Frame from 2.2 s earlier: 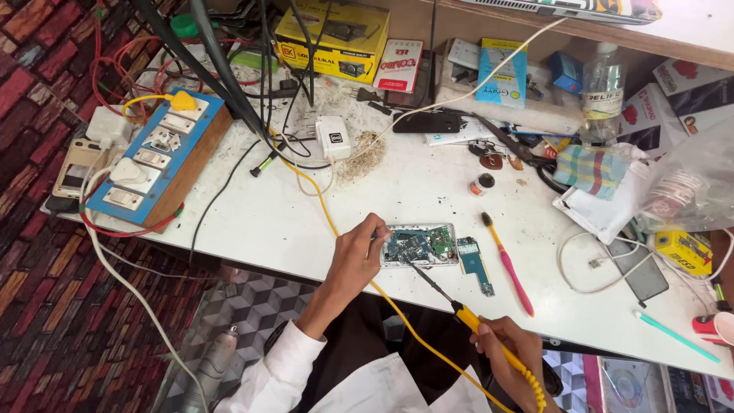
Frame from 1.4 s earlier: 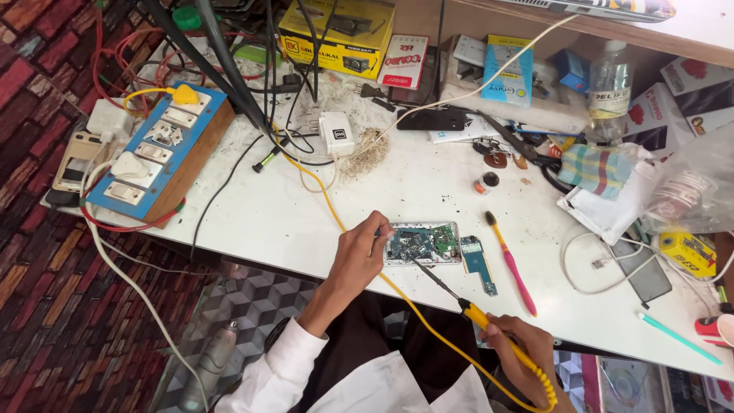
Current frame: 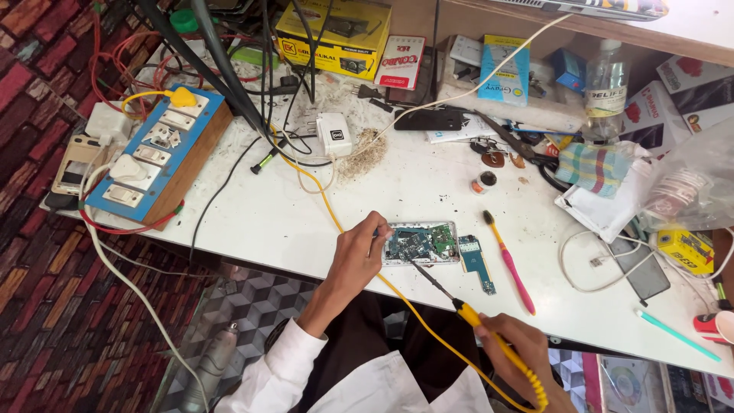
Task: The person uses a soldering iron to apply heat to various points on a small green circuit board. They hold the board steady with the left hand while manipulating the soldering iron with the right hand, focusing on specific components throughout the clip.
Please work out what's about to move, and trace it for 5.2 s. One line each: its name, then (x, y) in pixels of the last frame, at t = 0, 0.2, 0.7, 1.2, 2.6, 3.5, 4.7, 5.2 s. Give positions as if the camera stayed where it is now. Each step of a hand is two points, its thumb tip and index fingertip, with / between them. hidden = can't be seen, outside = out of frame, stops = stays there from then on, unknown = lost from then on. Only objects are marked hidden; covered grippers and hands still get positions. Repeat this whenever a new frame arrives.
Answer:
yellow soldering iron: (470, 315) (475, 314) (473, 311) (473, 307) (486, 284) (487, 284) (490, 279) (510, 258)
right hand: (480, 328)/(482, 324) (488, 323)/(487, 318) (486, 317)/(482, 323) (483, 315)/(484, 313) (498, 287)/(495, 292) (501, 285)/(496, 289) (509, 280)/(501, 284) (526, 259)/(517, 266)

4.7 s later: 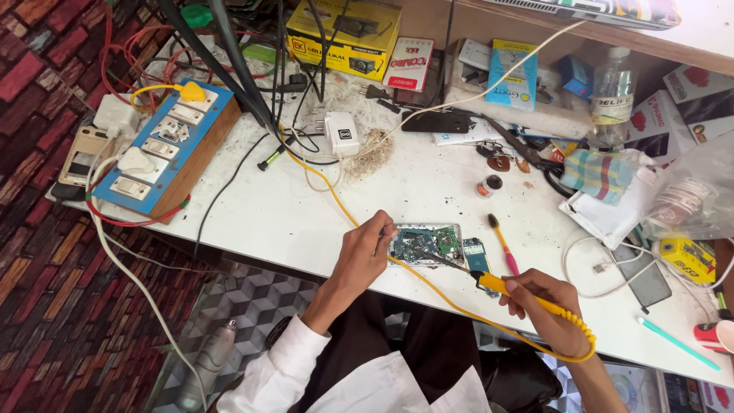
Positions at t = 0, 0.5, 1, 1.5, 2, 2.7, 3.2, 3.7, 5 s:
yellow soldering iron: (492, 283) (512, 262) (517, 268) (491, 295) stops
right hand: (511, 284)/(503, 288) (528, 264)/(519, 270) (537, 273)/(528, 276) (508, 299)/(500, 299) (509, 301)/(501, 305) (507, 302)/(499, 306) (503, 302)/(496, 307) (505, 305)/(498, 309) (509, 302)/(502, 304)

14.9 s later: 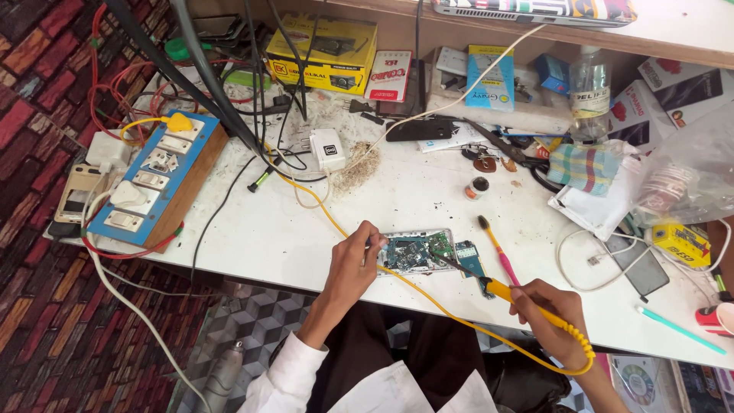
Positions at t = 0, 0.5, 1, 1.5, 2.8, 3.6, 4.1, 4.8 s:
right hand: (515, 293)/(514, 303) (520, 294)/(515, 303) (520, 294)/(514, 301) (517, 293)/(512, 299) (506, 296)/(499, 300) stops

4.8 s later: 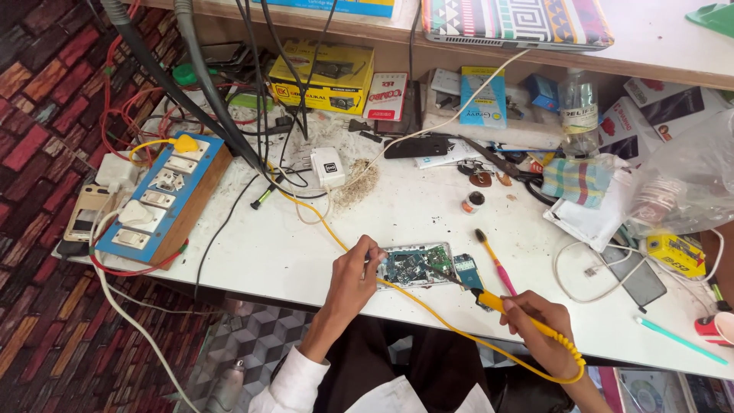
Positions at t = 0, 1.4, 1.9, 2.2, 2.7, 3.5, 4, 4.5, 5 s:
yellow soldering iron: (491, 302) (479, 311) (486, 307) (486, 307) (482, 308) (485, 308) (479, 312) stops
right hand: (509, 305)/(501, 309) (495, 316)/(491, 319) (500, 311)/(497, 316) (501, 310)/(497, 314) (497, 313)/(492, 314) (501, 312)/(497, 314) (494, 315)/(491, 319) (496, 313)/(492, 321) (493, 315)/(486, 317)

